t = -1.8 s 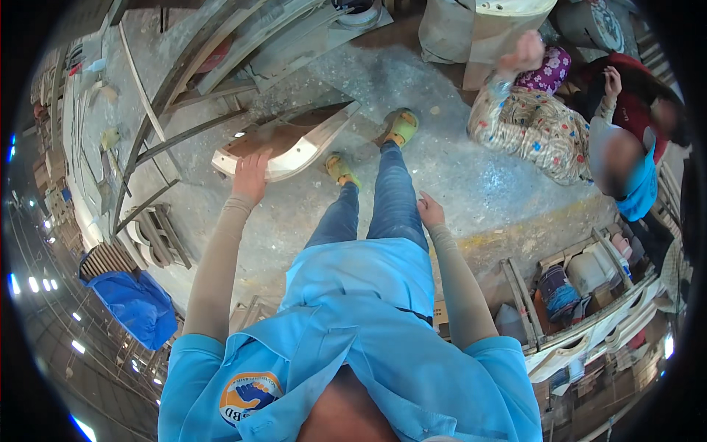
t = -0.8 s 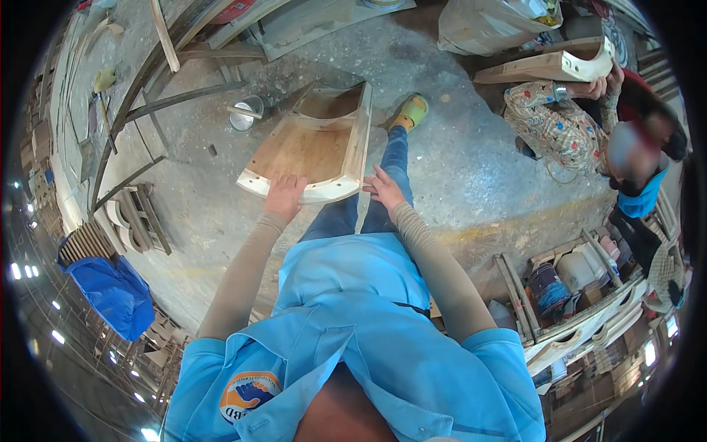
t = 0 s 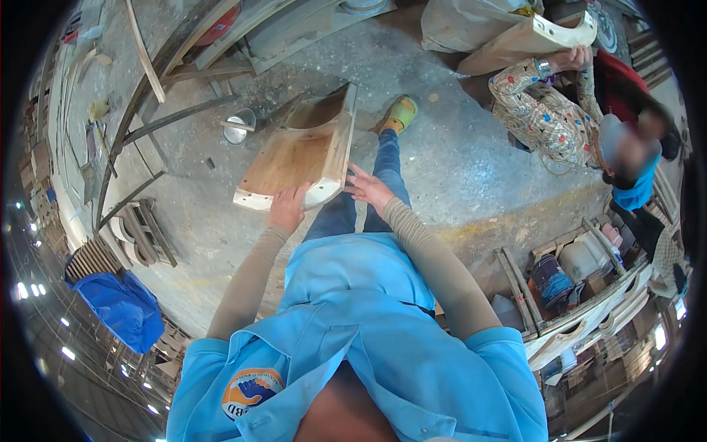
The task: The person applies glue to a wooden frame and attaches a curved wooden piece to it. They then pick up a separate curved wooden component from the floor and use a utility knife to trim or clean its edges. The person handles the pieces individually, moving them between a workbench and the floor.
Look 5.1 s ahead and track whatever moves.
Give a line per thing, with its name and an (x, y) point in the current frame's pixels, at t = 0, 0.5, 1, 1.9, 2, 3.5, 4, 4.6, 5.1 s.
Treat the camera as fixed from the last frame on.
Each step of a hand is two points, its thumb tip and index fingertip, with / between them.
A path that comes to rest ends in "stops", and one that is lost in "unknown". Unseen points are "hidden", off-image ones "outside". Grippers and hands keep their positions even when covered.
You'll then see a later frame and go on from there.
curved wooden panel: (300, 152) (298, 135) (288, 187) (230, 323) (222, 324) (145, 203) (147, 179) (129, 189) (129, 191)
left hand: (300, 213)/(307, 182) (303, 179)/(297, 141) (291, 225)/(269, 200) (242, 330)/(225, 324) (233, 334)/(217, 327) (146, 233)/(137, 207) (141, 201)/(130, 174) (140, 199)/(127, 172) (138, 210)/(115, 186)
right hand: (352, 177)/(353, 167) (448, 176)/(447, 165) (436, 171)/(435, 159) (368, 171)/(367, 159) (358, 167)/(357, 155) (168, 203)/(174, 196) (166, 181)/(171, 175) (136, 193)/(153, 167) (134, 187)/(156, 153)

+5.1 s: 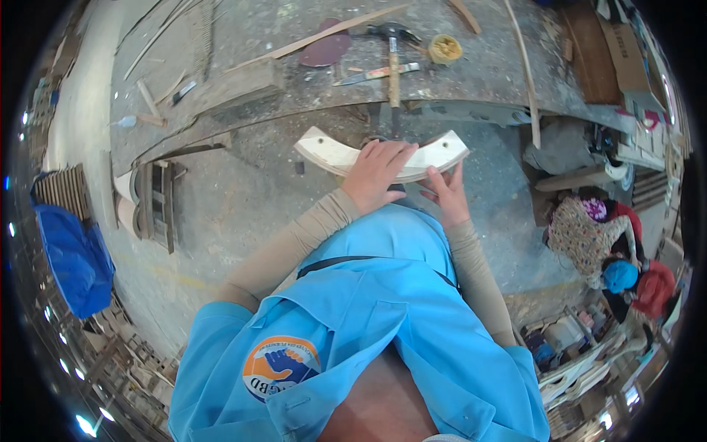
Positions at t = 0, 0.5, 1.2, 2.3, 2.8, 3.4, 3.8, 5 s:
curved wooden panel: (382, 160) (385, 155) (385, 158) (346, 132) (382, 136) (390, 135) (393, 137) (387, 139)
claw hammer: (393, 69) (393, 69) (390, 56) (504, 17) (498, 36) stops
small white glue bottle: (126, 122) (126, 122) (126, 122) (126, 122) (126, 122) (126, 122) (126, 122) (203, 10)
short flat brown wood strip: (151, 119) (151, 119) (151, 119) (151, 119) (151, 119) (164, 102) (163, 76) (163, 76)
thin white wood stick: (149, 99) (149, 99) (149, 99) (149, 99) (149, 99) (153, 93) (160, 82) (160, 82)
left hand: (400, 195)/(415, 147) (302, 149)/(294, 121) (392, 94)/(386, 66) (510, 44)/(510, 22) (249, 70)/(248, 67) (172, 110)/(164, 110) (162, 102)/(163, 99) (228, 18)/(226, 4)
right hand: (432, 168)/(456, 154) (435, 158)/(455, 145) (431, 163)/(457, 146) (428, 136)/(451, 119) (442, 134)/(459, 120) (426, 144)/(457, 147) (422, 148)/(455, 150) (400, 87)/(400, 81)

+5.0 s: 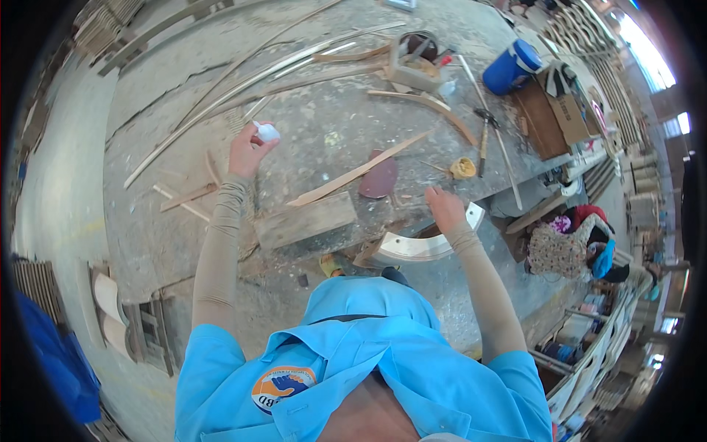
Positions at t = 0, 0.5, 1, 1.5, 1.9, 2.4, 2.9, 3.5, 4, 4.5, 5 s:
small white glue bottle: (266, 133) (409, 105) (459, 105) (470, 110) stops
long pointed utility knife: (425, 196) (494, 235) (500, 251) (510, 229) (463, 221) (443, 215) (468, 236) (465, 237) (456, 255) (452, 258) (449, 261)
left hand: (275, 143)/(269, 126) (407, 118)/(406, 101) (454, 112)/(452, 96) (467, 155)/(464, 151) (465, 225)/(464, 230) (446, 218)/(445, 220) (461, 247)/(461, 250) (444, 238)/(442, 237) (371, 193)/(380, 175) (362, 185)/(363, 172) (363, 168)/(363, 159)
right hand: (433, 202)/(433, 198) (481, 245)/(479, 237) (500, 254)/(489, 251) (513, 230)/(500, 227) (462, 241)/(450, 240) (471, 239)/(463, 233) (476, 233)/(458, 224) (476, 231)/(459, 222) (457, 247)/(445, 234) (451, 253)/(436, 241) (449, 256)/(434, 245)

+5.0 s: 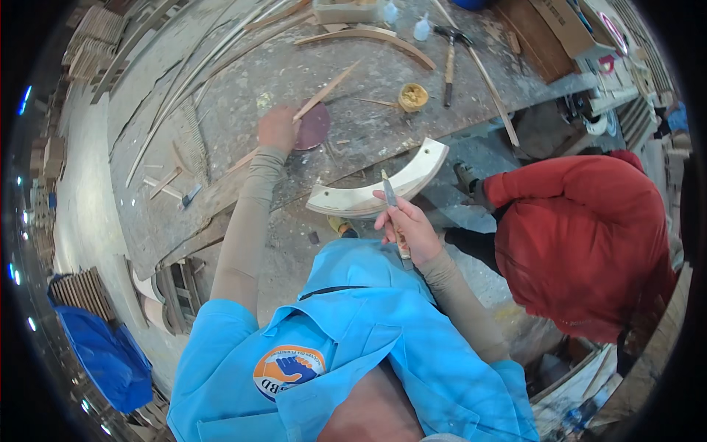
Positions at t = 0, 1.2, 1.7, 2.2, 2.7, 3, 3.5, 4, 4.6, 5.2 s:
curved wooden panel: (381, 190) (330, 242) (267, 266) (264, 246) (274, 228) (277, 221) (273, 226) (273, 231) (275, 232) (277, 236)
long pointed utility knife: (394, 215) (410, 286) (392, 314) (368, 343) (341, 343) (333, 351) stops
left hand: (300, 120)/(299, 111) (311, 278)/(315, 235) (254, 294)/(250, 262) (235, 265)/(231, 235) (254, 241)/(255, 210) (261, 233)/(264, 204) (261, 241)/(263, 209) (259, 252)/(258, 219) (260, 251)/(258, 222) (263, 256)/(261, 228)
right hand: (391, 209)/(377, 195) (410, 280)/(409, 264) (390, 312)/(390, 304) (366, 344)/(365, 342) (335, 346)/(334, 344) (326, 352)/(326, 351) (326, 351)/(327, 348) (328, 349)/(331, 344) stops

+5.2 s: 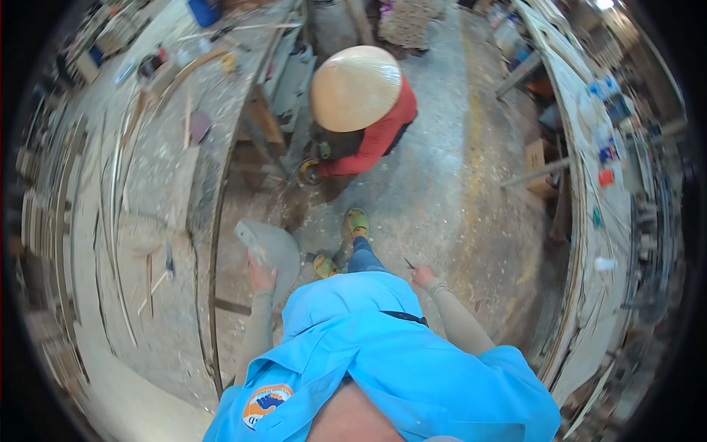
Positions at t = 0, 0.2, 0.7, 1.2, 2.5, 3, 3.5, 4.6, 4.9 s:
long pointed utility knife: (412, 266) (393, 247) (287, 234) (271, 239) (204, 303) (213, 327) stops
short dark scraper blade: (169, 261) (169, 261) (169, 261) (169, 261) (182, 308) (219, 335) (217, 331) (197, 342) (215, 336)
left hand: (275, 272)/(246, 249) (278, 274)/(246, 254) (263, 274)/(255, 264) (259, 248)/(255, 243) (196, 314)/(188, 312) (227, 340)/(224, 341) (223, 335)/(223, 338) (210, 347)/(209, 350) (222, 343)/(218, 345)
right hand: (410, 271)/(408, 269) (394, 253)/(390, 249) (291, 235)/(281, 241) (269, 234)/(267, 249) (207, 299)/(211, 309) (215, 325)/(223, 332) (218, 326)/(223, 331) (208, 327)/(217, 332) (216, 330)/(225, 330)

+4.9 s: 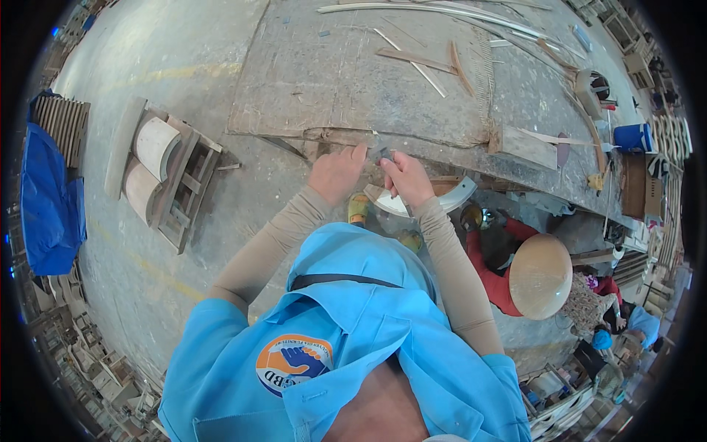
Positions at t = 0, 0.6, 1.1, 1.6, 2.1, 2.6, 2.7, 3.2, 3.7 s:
long pointed utility knife: (389, 164) (380, 150) (395, 152) (412, 101) (412, 89) stops
short dark scraper blade: (372, 154) (353, 118) (343, 103) (374, 74) (365, 73) stops
left hand: (361, 161)/(357, 153) (345, 139)/(342, 133) (344, 122)/(341, 114) (361, 82)/(366, 53) (420, 90)/(417, 70) (493, 59)/(478, 36) (514, 64)/(501, 33) (585, 110)/(599, 94) (559, 118)/(572, 105)
right hand: (385, 161)/(380, 169) (380, 157)/(373, 162) (393, 156)/(384, 159) (405, 98)/(423, 87) (443, 139)/(464, 110) (487, 142)/(516, 116) (486, 152)/(512, 124) (577, 172)/(584, 157) (638, 160)/(636, 158)

